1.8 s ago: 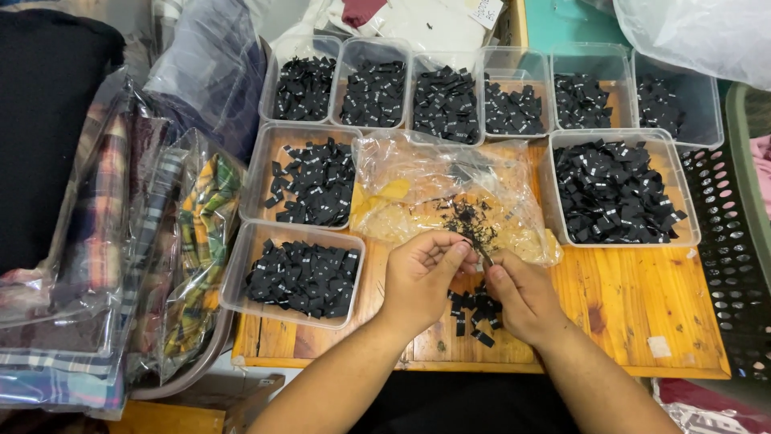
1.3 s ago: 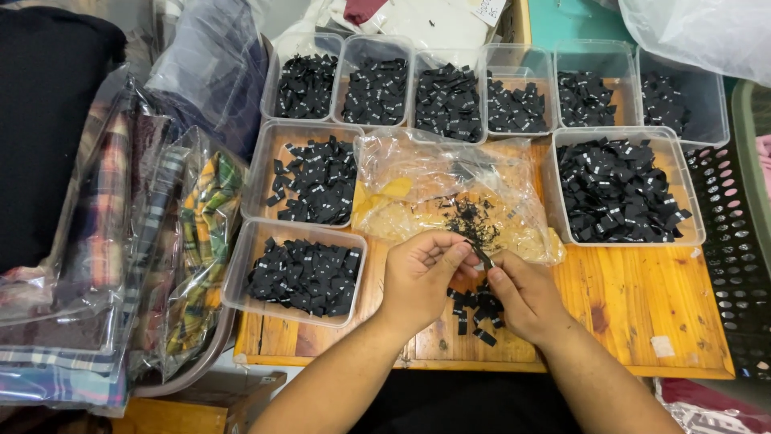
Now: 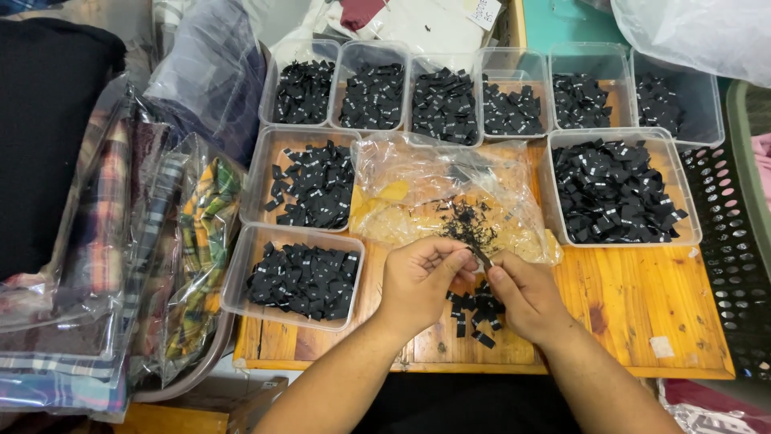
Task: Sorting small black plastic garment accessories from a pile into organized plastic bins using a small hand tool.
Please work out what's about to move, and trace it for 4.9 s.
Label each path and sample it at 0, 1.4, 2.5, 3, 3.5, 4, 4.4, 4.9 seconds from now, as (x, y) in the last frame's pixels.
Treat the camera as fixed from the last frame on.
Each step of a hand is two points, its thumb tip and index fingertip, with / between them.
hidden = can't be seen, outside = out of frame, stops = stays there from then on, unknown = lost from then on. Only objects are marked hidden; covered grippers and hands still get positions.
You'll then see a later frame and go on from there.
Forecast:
small black thread snips: (483, 258) (511, 252) (529, 259) (527, 257) (508, 260) (507, 267) (519, 266) (519, 268)
small black garment label: (470, 250) (464, 242) (430, 127) hidden hidden hidden hidden hidden
small black garment label: hidden hidden hidden hidden (443, 299) (458, 286) (483, 262) (481, 268)
left hand: (467, 254)/(472, 253) (451, 248)/(469, 235) (445, 127)/(447, 112) (461, 279)/(482, 264) (443, 304)/(445, 292) (454, 284)/(462, 281) (476, 264)/(476, 262) (475, 267)/(482, 258)
right hand: (495, 265)/(487, 287) (527, 260)/(496, 268) (535, 271)/(512, 257) (531, 272)/(521, 246) (512, 271)/(499, 246) (480, 276)/(480, 261) (494, 270)/(488, 261) (488, 272)/(488, 266)

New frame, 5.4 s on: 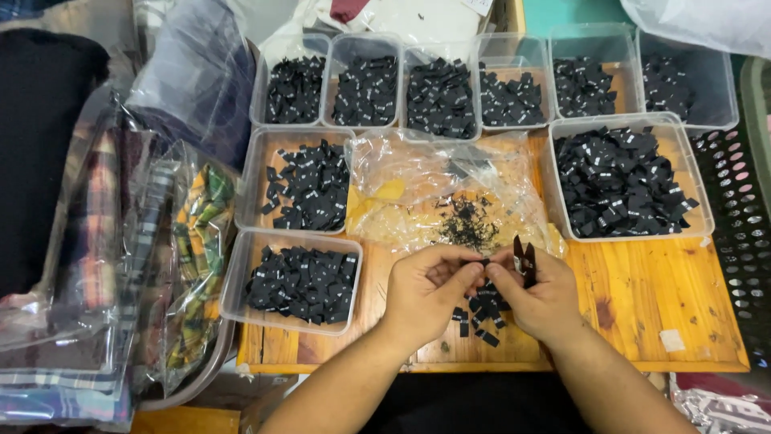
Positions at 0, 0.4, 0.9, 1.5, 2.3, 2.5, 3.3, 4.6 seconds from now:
small black thread snips: (525, 262) (511, 252) (494, 255) (492, 257) (490, 255) (489, 256) stops
small black garment label: (484, 263) (476, 246) stops
left hand: (482, 266)/(484, 251) (471, 249)/(476, 241) (476, 249)/(479, 244) stops
right hand: (490, 264)/(491, 258) (526, 262)/(488, 268) (500, 273)/(484, 275) (499, 272)/(486, 277) (498, 270)/(489, 286) (496, 271)/(491, 288) (494, 270)/(484, 282) (492, 265)/(485, 280)

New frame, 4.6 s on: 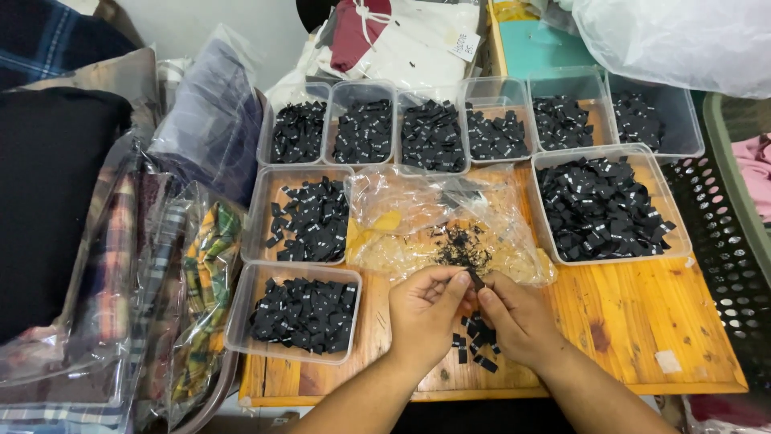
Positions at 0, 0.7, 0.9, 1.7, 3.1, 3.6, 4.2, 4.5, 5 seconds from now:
small black thread snips: (476, 280) (475, 277) (479, 277) (475, 278) (491, 266) (513, 273) (514, 271) (492, 278) (478, 280)
left hand: (467, 279)/(471, 273) (464, 276)/(466, 268) (463, 275)/(466, 266) (465, 275)/(469, 271) (457, 272)/(451, 249) (469, 278)/(469, 263) (472, 280)/(476, 266) (457, 271)/(463, 257) (461, 275)/(466, 269)
right hand: (483, 292)/(478, 306) (485, 286)/(484, 308) (487, 285)/(487, 307) (482, 287)/(483, 309) (498, 280)/(490, 257) (489, 277)/(487, 272) (491, 277)/(486, 271) (500, 281)/(477, 298) (489, 285)/(478, 306)

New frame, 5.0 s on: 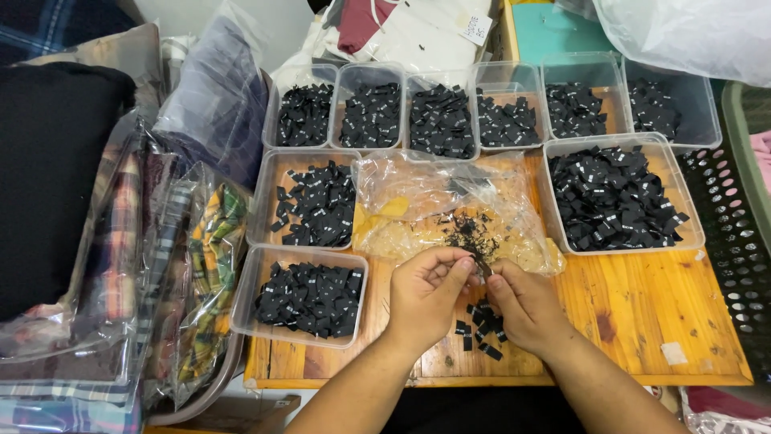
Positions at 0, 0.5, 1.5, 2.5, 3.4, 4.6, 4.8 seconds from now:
small black thread snips: (484, 268) (483, 269) (488, 263) (506, 260) (495, 262) (513, 258) (512, 252)
small black garment label: (473, 257) (475, 259) (471, 253) (465, 250) (341, 169) hidden hidden
left hand: (467, 262)/(472, 257) (469, 264)/(474, 259) (457, 256)/(469, 251) (434, 250)/(466, 242) (324, 174)/(327, 154) (449, 336)/(458, 312) (450, 332)/(463, 321)
right hand: (495, 273)/(483, 293) (493, 276)/(483, 295) (503, 270)/(488, 293) (519, 268)/(497, 287) (504, 273)/(493, 287) (517, 272)/(500, 285) (516, 269)/(499, 282)

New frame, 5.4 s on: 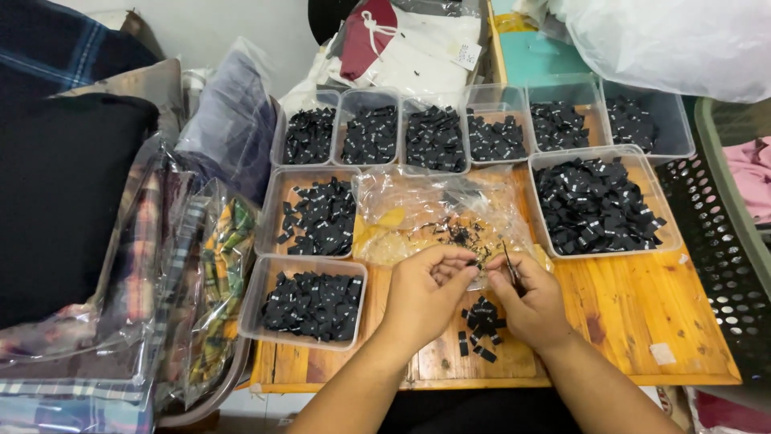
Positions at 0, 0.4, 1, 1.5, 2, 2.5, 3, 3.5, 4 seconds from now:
small black thread snips: (511, 268) (515, 273) (515, 270) (516, 264) (517, 263) (518, 264) (490, 267) (482, 267) (483, 271)
small black garment label: (473, 264) (475, 266) (479, 280) (480, 267) (480, 265) (478, 263) (465, 249) (469, 256) (474, 263)
left hand: (474, 272)/(476, 255) (480, 272)/(482, 259) (479, 272)/(488, 268) (480, 275)/(483, 256) (475, 268)/(479, 251) (476, 266)/(480, 254) (465, 258)/(470, 255) (469, 262)/(472, 260) (472, 267)/(474, 263)
right hand: (492, 274)/(487, 265) (490, 279)/(489, 268) (487, 278)/(484, 269) (482, 271)/(482, 265) (491, 273)/(486, 263) (488, 271)/(486, 261) (497, 274)/(494, 300) (493, 280)/(492, 299) (496, 276)/(488, 302)

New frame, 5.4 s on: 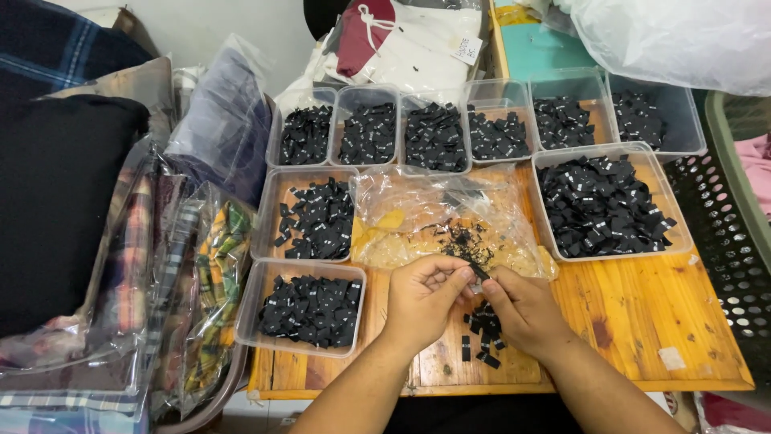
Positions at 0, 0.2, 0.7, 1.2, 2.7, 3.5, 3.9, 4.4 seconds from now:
small black thread snips: (479, 271) (479, 271) (479, 270) (479, 272) (480, 280) (491, 271) stops
small black garment label: (471, 266) (471, 266) (468, 263) (469, 266) (471, 278) (473, 272) (466, 263) (452, 261)
left hand: (470, 272)/(473, 269) (470, 272)/(473, 270) (468, 270)/(470, 268) (468, 272)/(471, 269) (467, 272)/(469, 275) (465, 274)/(471, 265) (461, 271)/(466, 250) (444, 262)/(459, 252)
right hand: (487, 283)/(495, 304) (487, 282)/(496, 304) (489, 282)/(496, 306) (488, 284)/(498, 304) (487, 287)/(492, 305) (504, 275)/(493, 302) (510, 276)/(487, 282) (501, 281)/(489, 258)

